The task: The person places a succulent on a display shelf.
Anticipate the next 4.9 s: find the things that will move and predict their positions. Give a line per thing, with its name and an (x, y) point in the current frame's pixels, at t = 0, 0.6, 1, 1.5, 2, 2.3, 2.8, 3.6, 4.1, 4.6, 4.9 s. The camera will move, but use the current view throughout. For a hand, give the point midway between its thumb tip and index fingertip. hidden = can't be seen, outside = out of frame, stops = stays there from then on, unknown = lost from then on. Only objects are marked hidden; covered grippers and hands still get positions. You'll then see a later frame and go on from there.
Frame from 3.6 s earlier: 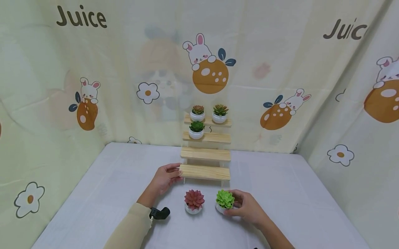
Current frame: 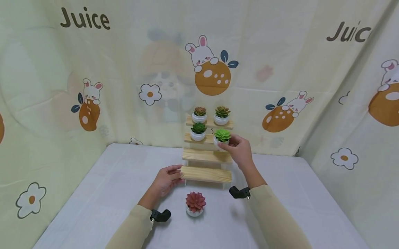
right hand: (227, 138) (226, 134) (225, 134) (226, 134) (226, 134) (225, 135) (230, 139) (207, 196) (200, 202) stops

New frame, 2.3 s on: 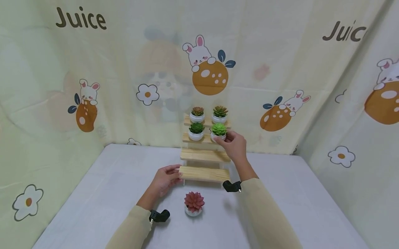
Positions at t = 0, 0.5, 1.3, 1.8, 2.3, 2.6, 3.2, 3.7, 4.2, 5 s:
red succulent in white pot: (194, 203) (194, 203) (194, 203) (194, 204) (193, 202) (193, 200) (194, 191) (195, 178) (198, 160) (195, 151)
right hand: (223, 134) (228, 139) (205, 196) (199, 202) (198, 201) (198, 199) (199, 190) (201, 177) (204, 159) (201, 150)

